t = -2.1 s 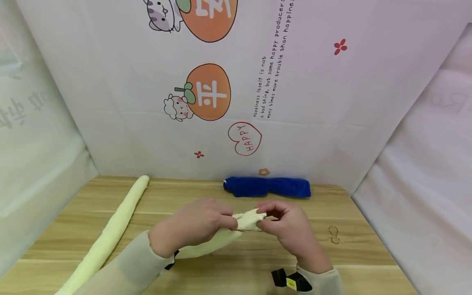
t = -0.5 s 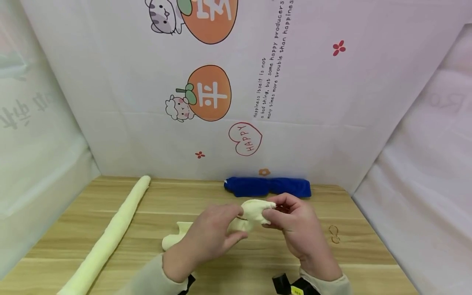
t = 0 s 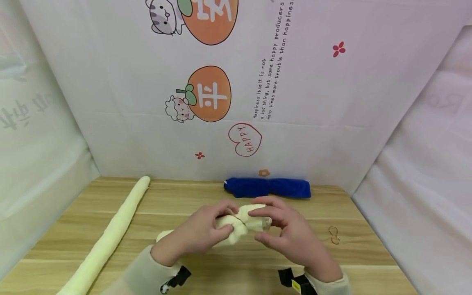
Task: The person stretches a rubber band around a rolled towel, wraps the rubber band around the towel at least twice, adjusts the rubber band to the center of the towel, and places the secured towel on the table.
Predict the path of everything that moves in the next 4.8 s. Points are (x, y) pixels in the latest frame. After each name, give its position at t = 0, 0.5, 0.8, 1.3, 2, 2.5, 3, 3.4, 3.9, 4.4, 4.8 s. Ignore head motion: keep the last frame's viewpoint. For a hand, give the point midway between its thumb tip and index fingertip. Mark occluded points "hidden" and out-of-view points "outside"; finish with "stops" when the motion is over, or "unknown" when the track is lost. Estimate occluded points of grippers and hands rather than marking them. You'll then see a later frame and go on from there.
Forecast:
rolled pale yellow towel: (232, 227) (231, 224) (238, 237) (239, 239) (238, 242) (230, 236) (218, 232) (223, 229) (221, 233) (227, 236) (249, 217)
thin brown rubber band: (240, 220) (245, 224) (248, 228) (250, 228) (249, 234) (234, 233) (225, 222) (229, 226) (226, 219) (238, 226) (240, 224)
left hand: (241, 220) (245, 223) (250, 227) (254, 228) (249, 234) (231, 231) (227, 218) (238, 228) (233, 217) (238, 224) (248, 230)
right hand: (256, 224) (260, 223) (261, 221) (265, 221) (266, 215) (278, 207) (269, 215) (268, 211) (261, 213) (267, 212) (269, 210)

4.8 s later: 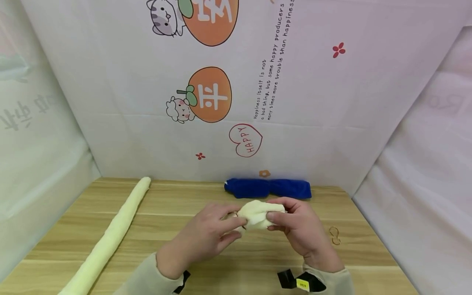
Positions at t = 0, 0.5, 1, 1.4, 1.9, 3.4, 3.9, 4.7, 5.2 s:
rolled pale yellow towel: (249, 217) (251, 219) (234, 241) (232, 249) (230, 254) (236, 224) (226, 231) (234, 238) (235, 235)
thin brown rubber band: (240, 224) (242, 229) (247, 229) (248, 230) (244, 238) (230, 224) (227, 223) (239, 234) (238, 236)
left hand: (248, 231) (246, 230) (247, 223) (250, 228) (244, 237) (241, 225) (233, 221) (244, 234) (238, 234)

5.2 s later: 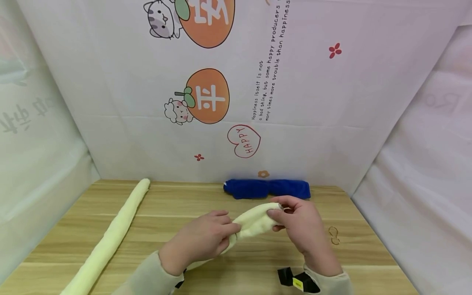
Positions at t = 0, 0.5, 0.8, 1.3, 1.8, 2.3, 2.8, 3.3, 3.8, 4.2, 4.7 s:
rolled pale yellow towel: (234, 236) (231, 237) (226, 233) (230, 226) (226, 233) (232, 234) (237, 238) (232, 232) (235, 228) (231, 229) (234, 235)
thin brown rubber band: (237, 236) (232, 237) (227, 233) (222, 228) (225, 234) (230, 236) (234, 243) (227, 237) (228, 231) (226, 231) (235, 236)
left hand: (236, 234) (231, 238) (228, 234) (237, 228) (233, 229) (237, 239) (237, 246) (229, 244) (239, 234) (236, 229) (238, 237)
right hand: (272, 207) (280, 203) (282, 203) (276, 204) (276, 208) (279, 205) (279, 206) (283, 204) (285, 204) (279, 201) (284, 203)

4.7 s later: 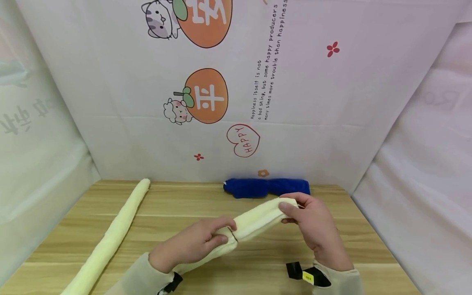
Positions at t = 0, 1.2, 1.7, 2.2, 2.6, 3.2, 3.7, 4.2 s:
rolled pale yellow towel: (233, 234) (237, 229) (238, 226) (243, 210) (262, 209) (272, 199) stops
thin brown rubber band: (234, 235) (234, 231) (238, 226) (247, 210) (265, 210) (274, 199) stops
left hand: (237, 236) (239, 233) (229, 232) (198, 210) (216, 204) (234, 195) (235, 197) (240, 200)
right hand: (282, 201) (284, 199) (290, 198) (300, 199) (312, 203) (319, 195) (309, 197) (304, 200)

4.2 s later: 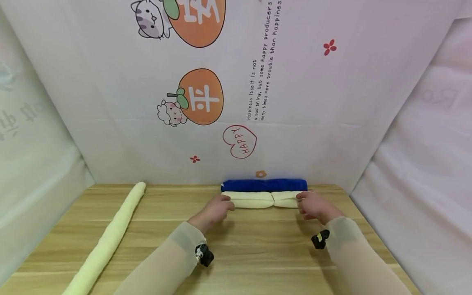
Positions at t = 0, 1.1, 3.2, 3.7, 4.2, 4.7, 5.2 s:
rolled pale yellow towel: (111, 239) (111, 239) (116, 246) (124, 248) stops
thin brown rubber band: (334, 236) (334, 236) hidden (290, 207) (289, 220) (284, 210) (290, 215)
left hand: (237, 203) (205, 223) (174, 231) (180, 238) stops
right hand: (302, 201) (290, 216) (318, 234) (306, 219) (299, 213) (293, 210) (304, 213)

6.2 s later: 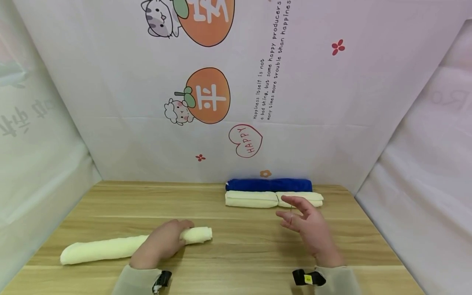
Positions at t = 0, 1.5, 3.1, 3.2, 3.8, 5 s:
rolled pale yellow towel: (136, 246) (185, 237) (189, 232) (189, 227) (192, 242) (193, 236)
thin brown rubber band: (291, 215) (241, 240) (223, 228) (224, 231) (224, 250) (238, 240)
left hand: (195, 234) (232, 236) (223, 225) (217, 218) (230, 228) (231, 240)
right hand: (288, 205) (237, 234) (237, 238) unknown

